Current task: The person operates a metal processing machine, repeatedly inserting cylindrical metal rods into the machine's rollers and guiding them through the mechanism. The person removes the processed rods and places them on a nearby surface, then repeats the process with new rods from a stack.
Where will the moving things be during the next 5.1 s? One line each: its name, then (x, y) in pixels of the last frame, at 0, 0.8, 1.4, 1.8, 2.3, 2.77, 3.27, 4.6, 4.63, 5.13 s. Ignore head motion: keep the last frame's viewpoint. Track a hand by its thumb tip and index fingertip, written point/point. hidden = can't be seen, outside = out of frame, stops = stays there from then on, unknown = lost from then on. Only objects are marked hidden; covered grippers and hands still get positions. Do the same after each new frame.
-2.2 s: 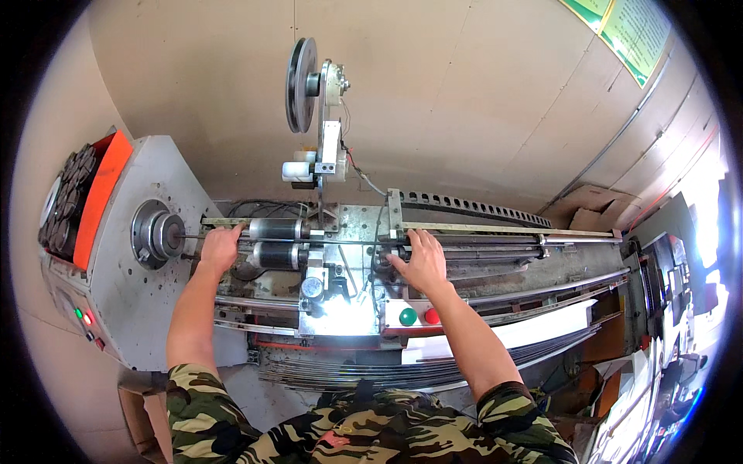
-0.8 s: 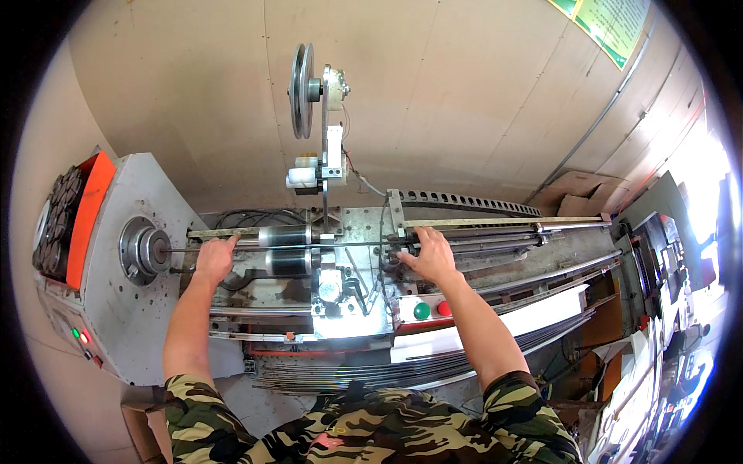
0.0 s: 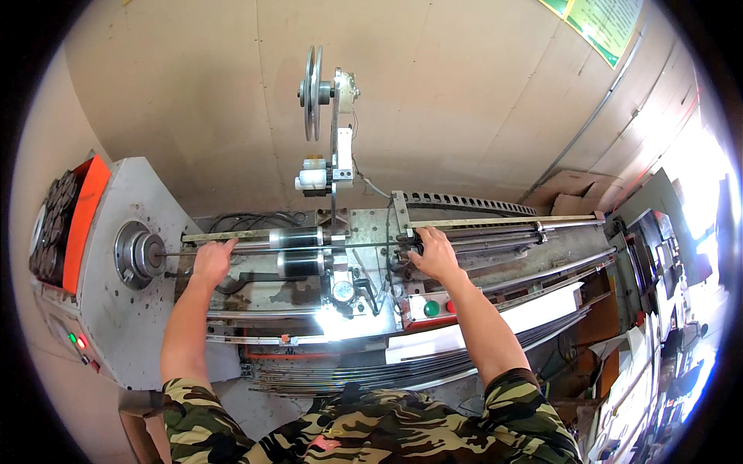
long thin dark metal rod: (369, 245) (393, 242) (397, 245) (401, 242) (401, 242) (402, 242) (392, 243) (387, 245) (385, 246) (374, 249)
left hand: (225, 254)/(233, 242) (241, 252)/(251, 239) (259, 251)/(268, 240) (264, 250)/(271, 240) (277, 248)/(285, 240) (299, 250)/(306, 241) (317, 251)/(325, 241) (354, 252)/(358, 245) stops
right hand: (410, 255)/(420, 229) (419, 244)/(428, 225) (389, 243)/(396, 228) (396, 241)/(402, 229) (411, 240)/(417, 229) (425, 239)/(430, 230) (426, 240)/(431, 230) (438, 242)/(441, 229) stops

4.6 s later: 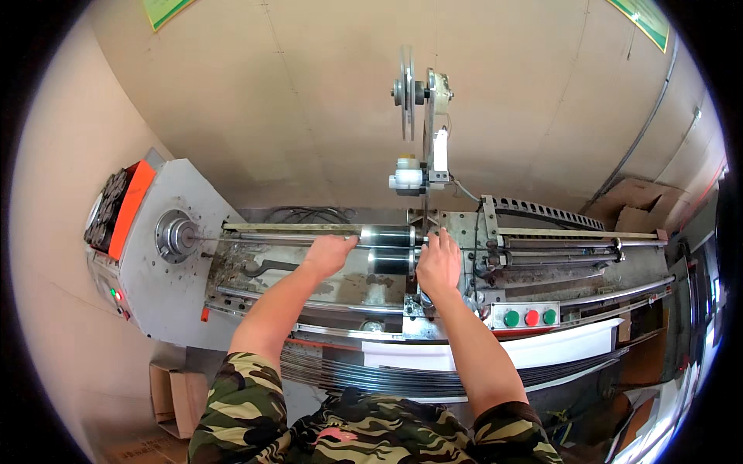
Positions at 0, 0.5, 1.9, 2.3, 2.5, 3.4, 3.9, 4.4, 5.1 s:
long thin dark metal rod: (369, 247) (358, 248) (342, 250) (336, 252) (336, 252) (318, 248) (301, 248) (297, 247) (306, 246)

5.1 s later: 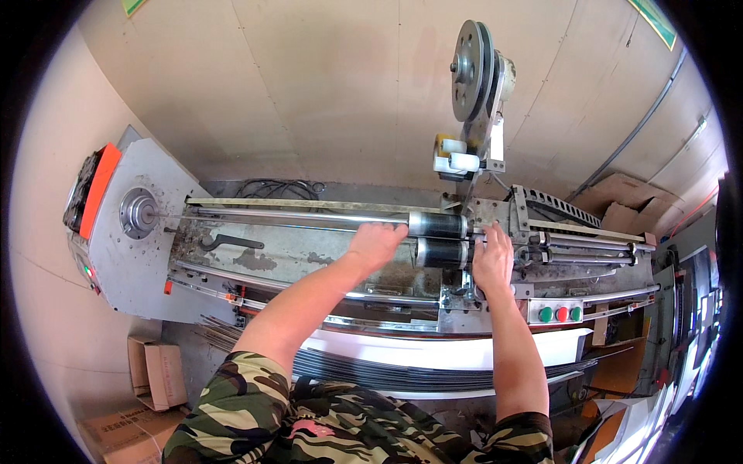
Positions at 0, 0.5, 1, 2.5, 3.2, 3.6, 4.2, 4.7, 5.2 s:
long thin dark metal rod: (330, 229) (323, 228) (316, 227) (310, 225) (336, 226) (347, 227) (337, 226) (304, 225) (257, 218)
left hand: (390, 239)/(396, 235) (391, 240)/(397, 235) (394, 240)/(398, 236) (400, 241)/(404, 233) (433, 242)/(436, 233) (446, 243)/(449, 235) (444, 241)/(449, 232) (372, 240)/(378, 231) (198, 218)/(199, 215)
right hand: (479, 242)/(486, 227) (479, 242)/(485, 226) (483, 242)/(488, 227) (487, 241)/(490, 227) (516, 241)/(517, 227) (531, 242)/(533, 229) (511, 240)/(513, 229) (415, 243)/(417, 228) (329, 237)/(332, 225)

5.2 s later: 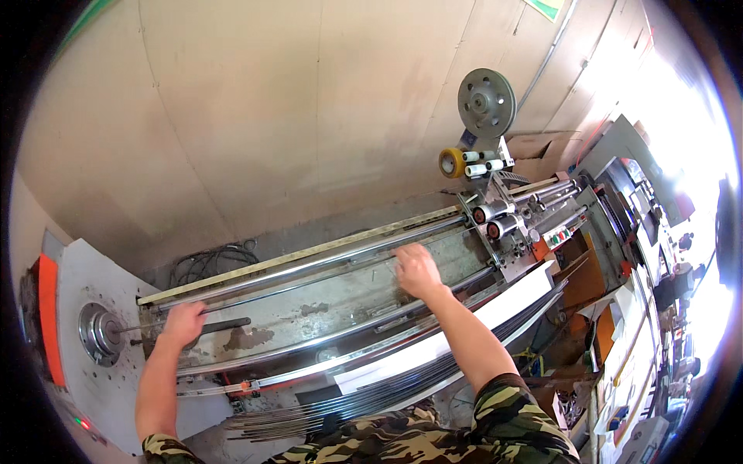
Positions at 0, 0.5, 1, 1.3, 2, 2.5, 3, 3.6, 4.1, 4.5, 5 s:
long thin dark metal rod: (304, 282) (331, 283) (423, 379) hidden hidden hidden hidden hidden hidden hidden hidden
long thin dark metal rod: hidden hidden hidden hidden (555, 262) (560, 207) (551, 201) (564, 192) (563, 190) (560, 191) (556, 183)
left hand: (207, 318)/(204, 312) (197, 320)/(195, 314) (363, 413)/(362, 407) (422, 376)/(422, 366) (483, 300)/(471, 292) (498, 202)/(494, 206) (499, 201)/(493, 206) (524, 203)/(519, 204) (528, 211)/(524, 214) (525, 208)/(520, 202) (520, 204)/(517, 201)
right hand: (398, 265)/(395, 254) (356, 283)/(350, 278) (464, 365)/(465, 357) (482, 351)/(483, 344) (528, 287)/(526, 284) (524, 236)/(523, 235) (522, 224)/(520, 222) (544, 207)/(542, 208) (540, 203)/(538, 205) (540, 201)/(537, 203) (537, 194)/(534, 194)

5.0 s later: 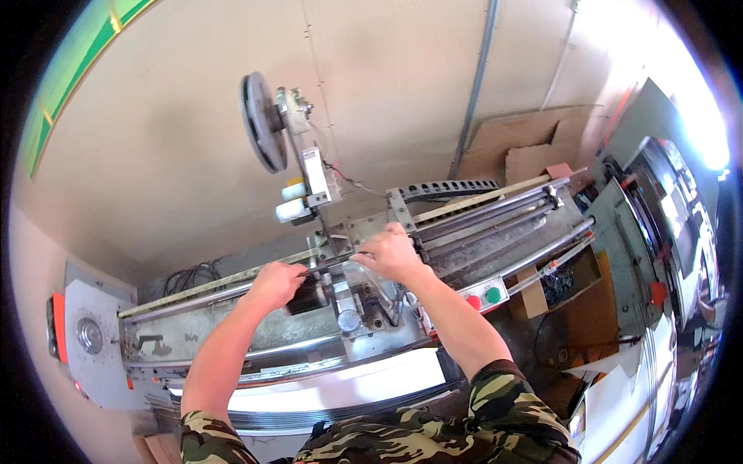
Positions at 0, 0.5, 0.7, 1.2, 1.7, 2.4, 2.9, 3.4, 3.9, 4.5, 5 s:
long thin dark metal rod: (435, 226) (450, 222) (471, 220) (472, 222) (425, 242) (345, 283) (420, 270) (269, 320) (314, 340) (304, 323) (283, 318)
left hand: (303, 281)/(306, 273) (308, 268)/(307, 275) (309, 267)/(310, 267) (312, 276)/(312, 267) (311, 284)/(305, 272) (305, 326)/(289, 292) (324, 323)/(325, 303) (192, 365)/(183, 344) (213, 370)/(203, 356) (196, 374)/(173, 350) (173, 341)/(170, 334)
right hand: (355, 260)/(365, 255) (366, 258)/(372, 249) (405, 271)/(424, 243) (481, 290)/(496, 280) (341, 270)/(351, 263) (343, 288)/(347, 278) (411, 333)/(407, 314) (377, 449)/(360, 436) (372, 430)/(353, 402) (366, 343)/(362, 299) (356, 334)/(350, 292)

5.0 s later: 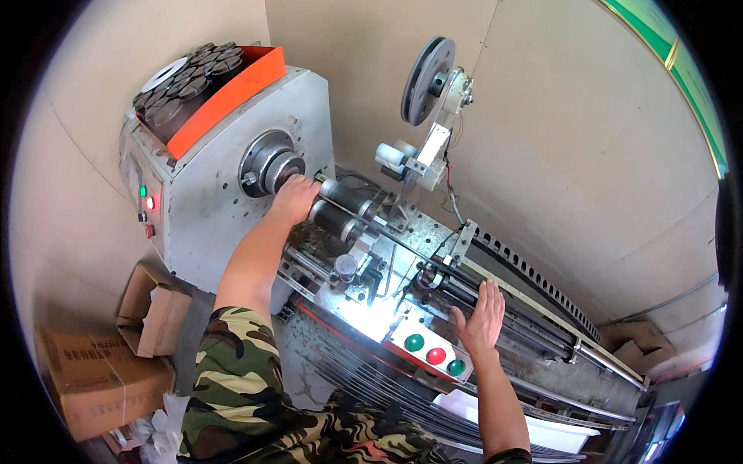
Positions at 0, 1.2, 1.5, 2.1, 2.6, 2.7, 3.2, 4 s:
long thin dark metal rod: (432, 261) (426, 244) (417, 242) (404, 235) (415, 242) (414, 241) (408, 238) (407, 237)
left hand: (316, 196)/(317, 190) (311, 182)/(314, 179) (305, 182)/(312, 176) (300, 178)/(306, 174) (318, 189)/(330, 181) (318, 189)/(331, 182) (318, 190)/(330, 185) (322, 191)/(329, 189)
right hand: (458, 310)/(486, 283) (457, 296)/(483, 269) (447, 292)/(472, 267) (431, 276)/(458, 259) (438, 270)/(465, 259) stops

